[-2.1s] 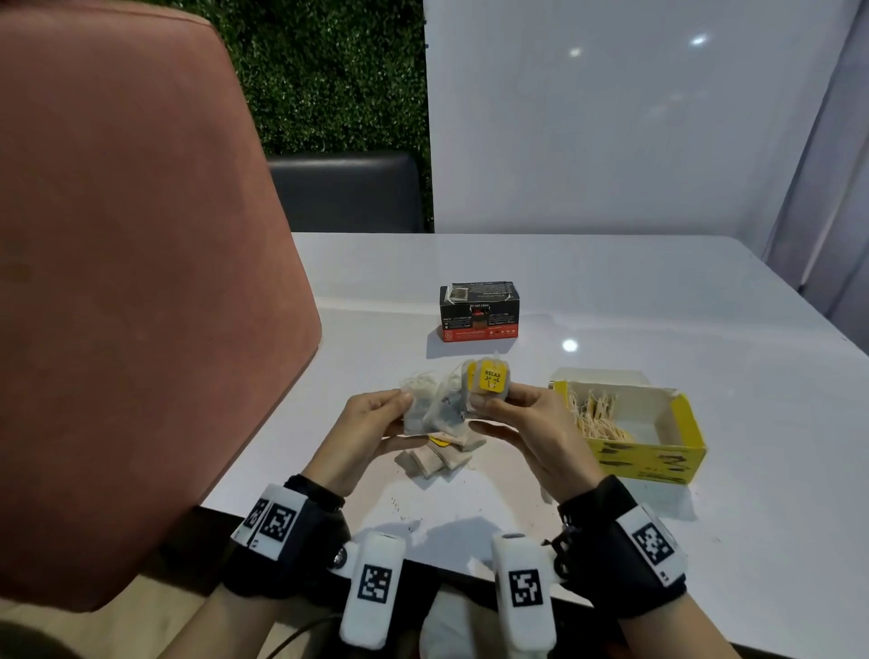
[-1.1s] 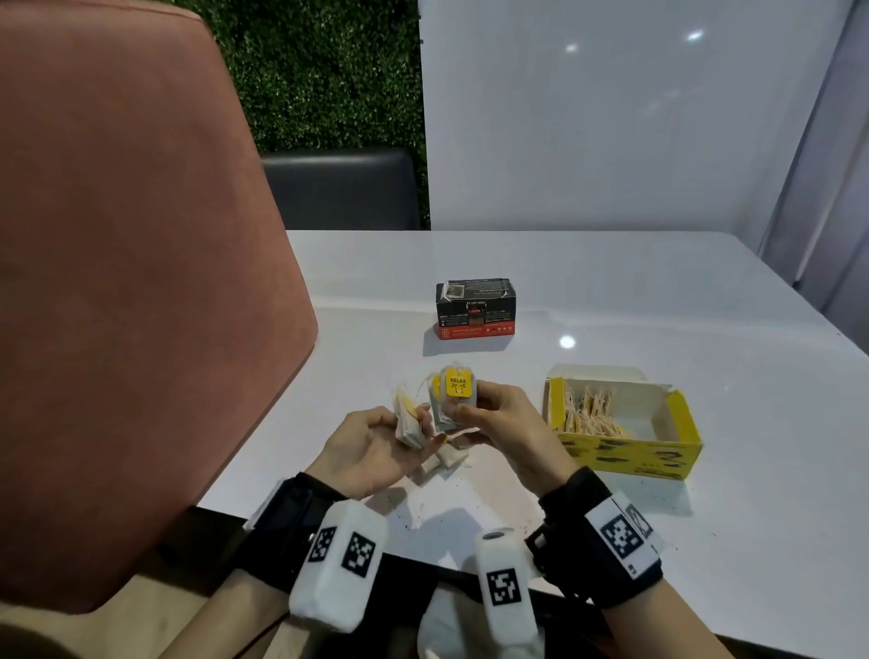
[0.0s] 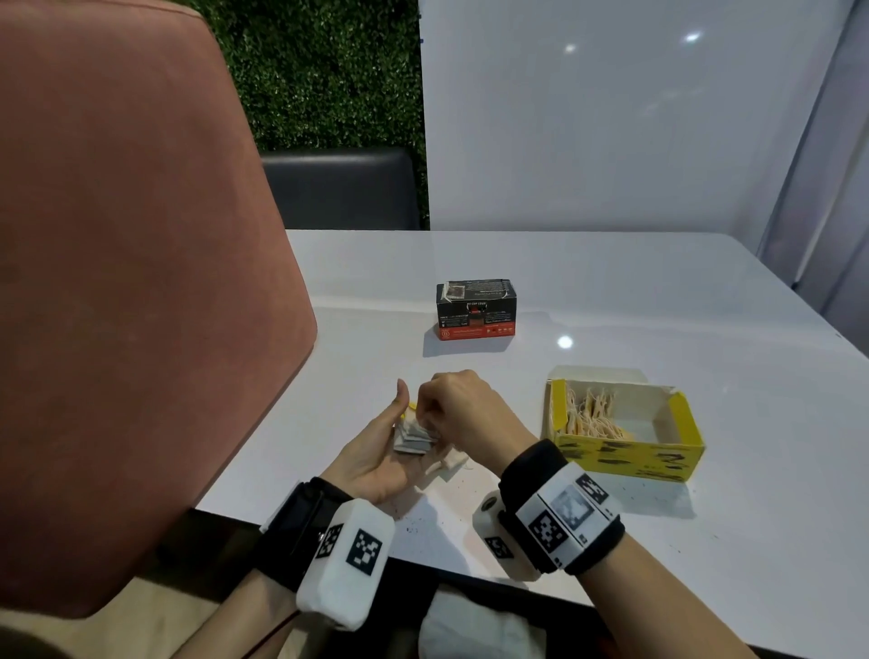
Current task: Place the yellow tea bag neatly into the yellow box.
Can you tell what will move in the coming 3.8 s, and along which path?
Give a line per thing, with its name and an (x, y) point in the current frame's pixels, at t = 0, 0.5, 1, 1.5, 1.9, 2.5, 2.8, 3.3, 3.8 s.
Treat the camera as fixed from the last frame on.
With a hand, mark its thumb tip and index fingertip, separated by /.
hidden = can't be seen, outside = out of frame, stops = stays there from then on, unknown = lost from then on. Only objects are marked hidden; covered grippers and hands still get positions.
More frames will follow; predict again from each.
bunch of yellow-tagged tea bags: (413, 432) (409, 439) (409, 440) (411, 446) (447, 433) (593, 384) (636, 408) (622, 424) hidden
left hand: (410, 379)/(451, 408) (403, 385)/(447, 414) (406, 388)/(444, 419) (407, 381)/(453, 413) (486, 468)/(481, 446) (567, 441)/(515, 329) (574, 471)/(528, 353) (573, 458)/(531, 352) (570, 460)/(530, 351)
right hand: (437, 407)/(424, 420) (426, 422)/(423, 432) (427, 425)/(422, 430) (422, 423)/(421, 430) (455, 436)/(431, 400) (597, 388)/(590, 376) (628, 399)/(619, 392) (614, 415)/(591, 395) (624, 420)/(636, 423)

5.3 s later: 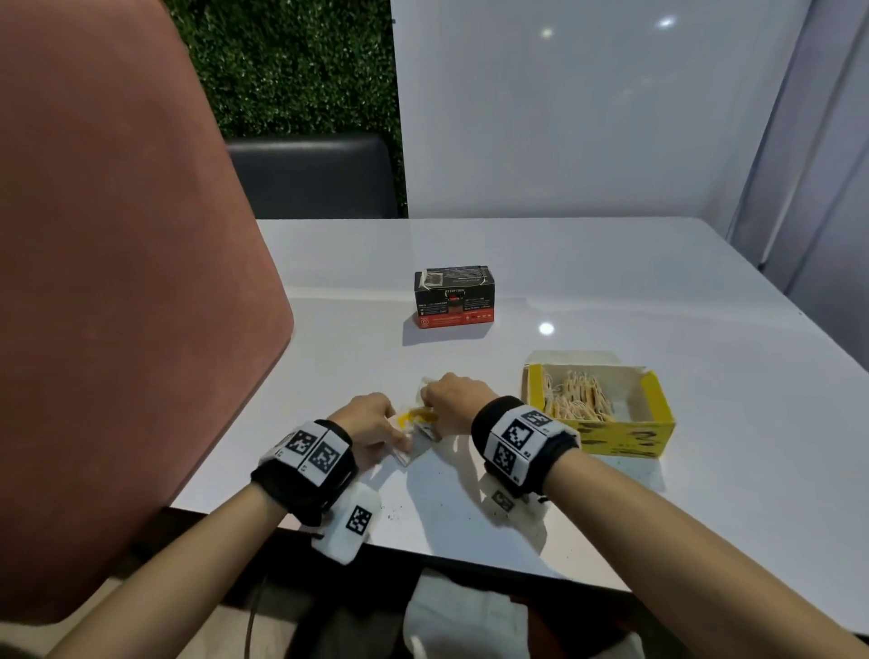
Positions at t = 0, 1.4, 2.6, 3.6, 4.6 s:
bunch of yellow-tagged tea bags: (411, 425) (424, 377) (419, 397) (403, 417) (391, 410)
left hand: (411, 447)/(396, 432) (402, 380)/(410, 367) (385, 364)/(432, 404) (391, 382)/(431, 402) (378, 380)/(411, 392)
right hand: (436, 421)/(434, 403) (441, 382)/(446, 369) (419, 382)/(405, 353) (406, 400)/(402, 395) (393, 389)/(402, 377)

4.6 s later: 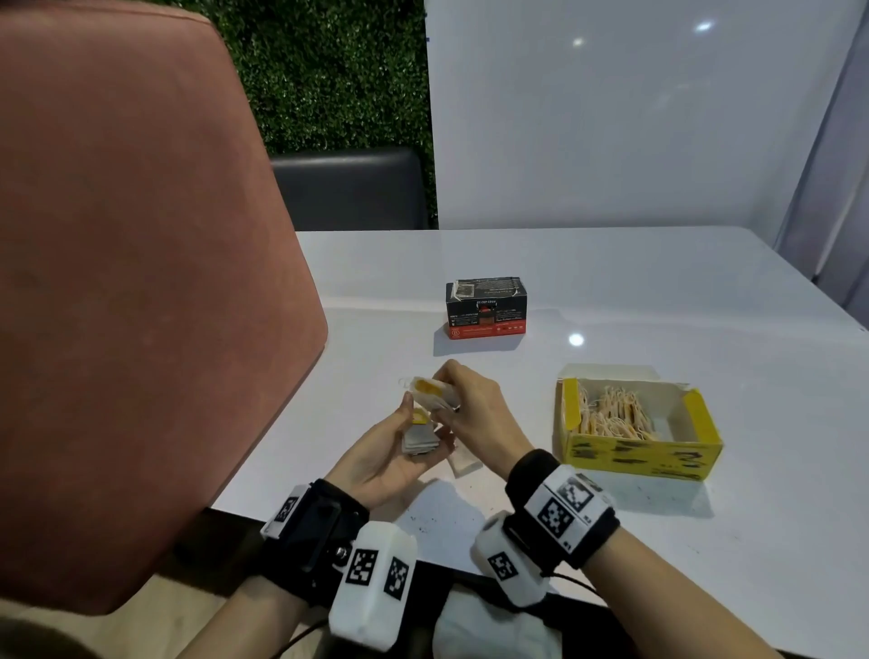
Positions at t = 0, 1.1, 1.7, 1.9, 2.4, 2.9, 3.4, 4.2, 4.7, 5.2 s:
bunch of yellow-tagged tea bags: (424, 421) (425, 422) (418, 425) (413, 420) (451, 404) (636, 370) (660, 418) (662, 420) hidden hidden
left hand: (412, 391)/(444, 403) (407, 390)/(451, 399) (405, 390)/(441, 401) (417, 398)/(437, 400) (453, 413)/(411, 344) (588, 441)/(530, 329) (574, 460)/(543, 352) (575, 463)/(546, 351) (574, 469)/(548, 350) (434, 393)/(434, 389)
right hand: (427, 400)/(435, 389) (418, 406)/(441, 370) (430, 410)/(416, 411) (433, 410)/(415, 412) (450, 422)/(428, 384) (647, 367)/(623, 358) (654, 419)/(641, 418) (668, 376)/(644, 372) (659, 423)/(656, 440) (536, 391)/(522, 399)

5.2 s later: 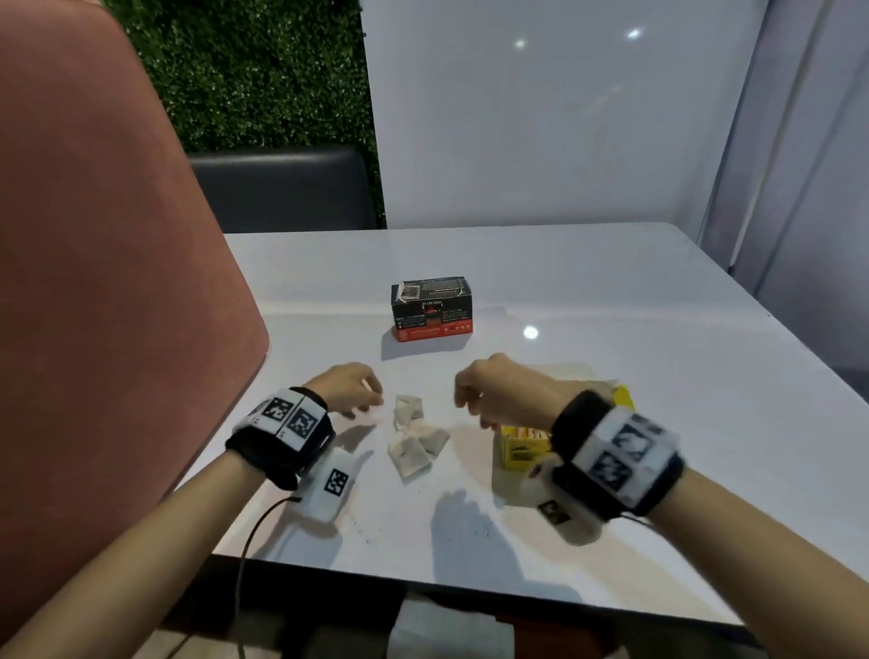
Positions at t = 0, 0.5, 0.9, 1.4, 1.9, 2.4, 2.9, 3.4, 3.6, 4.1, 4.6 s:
bunch of yellow-tagged tea bags: (414, 440) (387, 436) (325, 446) (287, 436) (320, 448) (332, 459) (348, 460) (357, 462) (362, 469) (376, 451) (393, 441)
left hand: (380, 399)/(381, 395) (391, 437)/(392, 457) (359, 424)/(375, 418) (319, 424)/(331, 412) (370, 422)/(388, 430) (373, 424)/(397, 432) (367, 406)/(401, 427) (387, 423)/(408, 433) (391, 421)/(414, 433) (398, 421)/(416, 418) (406, 396)/(374, 382)
right hand: (477, 393)/(465, 400) (403, 441)/(408, 421) (379, 434)/(369, 419) (393, 438)/(399, 415) (376, 404)/(358, 399) (395, 439)/(374, 432) (401, 445)/(390, 433) (417, 443)/(395, 438) (427, 439)/(396, 440) (405, 432)/(418, 419) (407, 429)/(415, 426)

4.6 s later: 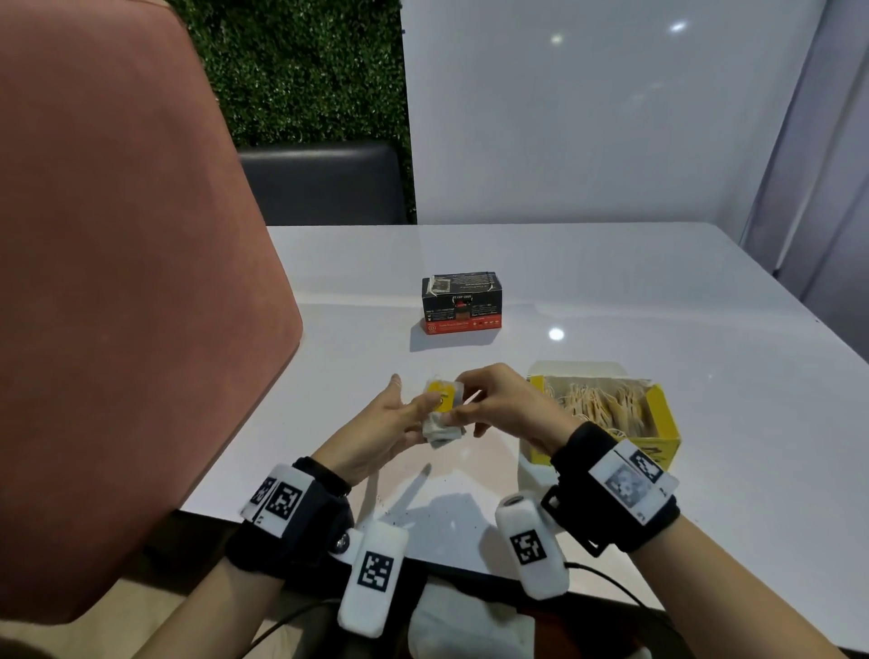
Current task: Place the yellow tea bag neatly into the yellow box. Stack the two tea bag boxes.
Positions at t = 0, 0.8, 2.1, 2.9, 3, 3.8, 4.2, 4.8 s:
bunch of yellow-tagged tea bags: (443, 410) (500, 385) hidden hidden hidden hidden hidden hidden
yellow tea box: (604, 423) (604, 423) (604, 423) (550, 425) (543, 428) (536, 427) (537, 423) (534, 414)
left hand: (437, 385)/(405, 370) (471, 383)/(479, 373) (547, 460)/(510, 350) (496, 469)/(479, 405) (486, 471)/(473, 412) (481, 469)/(470, 400) (483, 472)/(482, 365) (465, 383)/(467, 318)
right hand: (437, 416)/(445, 414) (506, 402)/(502, 384) (625, 429)/(621, 435) (622, 399)/(611, 394) (598, 401)/(583, 390) (591, 322)/(571, 326) (589, 440)/(553, 407) (577, 444)/(536, 407)

